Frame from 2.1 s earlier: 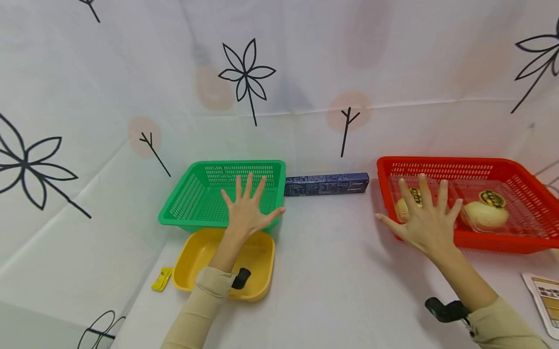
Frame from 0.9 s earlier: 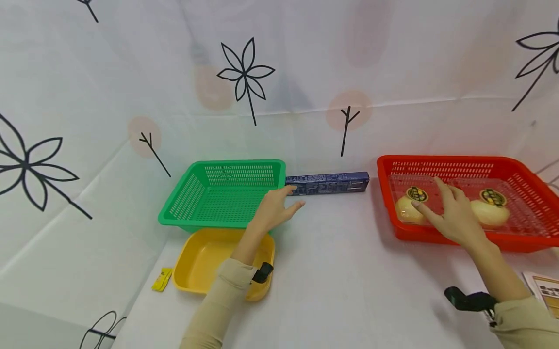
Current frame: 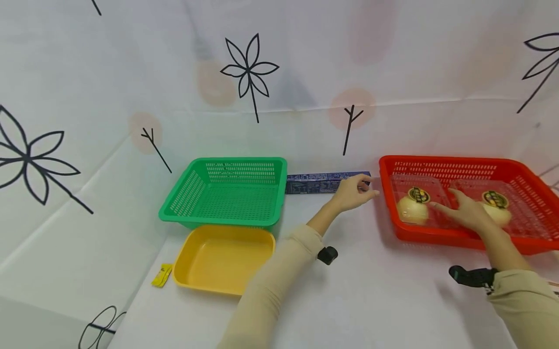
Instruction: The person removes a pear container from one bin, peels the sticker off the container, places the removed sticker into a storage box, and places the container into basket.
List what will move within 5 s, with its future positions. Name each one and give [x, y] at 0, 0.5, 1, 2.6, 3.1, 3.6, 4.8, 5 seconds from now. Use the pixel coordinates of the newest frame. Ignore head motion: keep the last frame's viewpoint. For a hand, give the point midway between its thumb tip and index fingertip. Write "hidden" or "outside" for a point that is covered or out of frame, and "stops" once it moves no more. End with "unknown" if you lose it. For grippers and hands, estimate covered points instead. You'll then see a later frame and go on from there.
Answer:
clear plastic pear container: [420, 202] [420, 202] [422, 202] [433, 203] [447, 185] [423, 181] [345, 235] [342, 248]
left hand: [385, 187] [408, 192] [431, 195] unknown
right hand: [454, 196] [453, 199] [452, 201] [468, 201] unknown

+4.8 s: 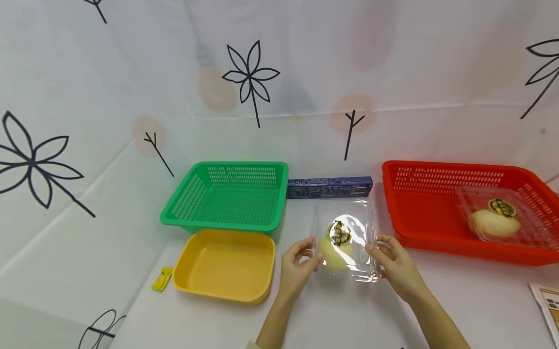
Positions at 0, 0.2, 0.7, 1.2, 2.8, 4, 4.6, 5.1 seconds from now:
clear plastic pear container: [345, 240] [341, 253] [338, 272] stops
left hand: [327, 250] [325, 258] [322, 270] [325, 261] [343, 260] [341, 264] stops
right hand: [379, 245] [374, 257] [370, 273] [372, 265] [369, 258] stops

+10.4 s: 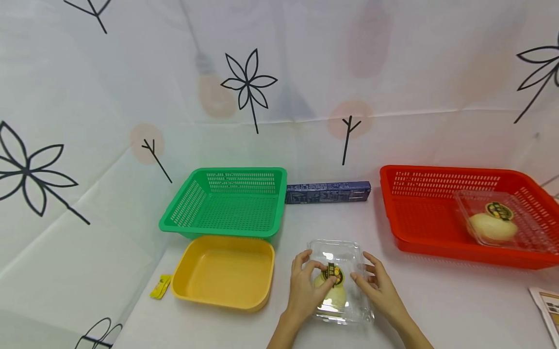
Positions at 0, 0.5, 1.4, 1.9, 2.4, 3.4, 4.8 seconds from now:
left hand: [339, 276] [341, 262] [339, 265] [339, 265] [338, 263] [342, 267] [346, 270]

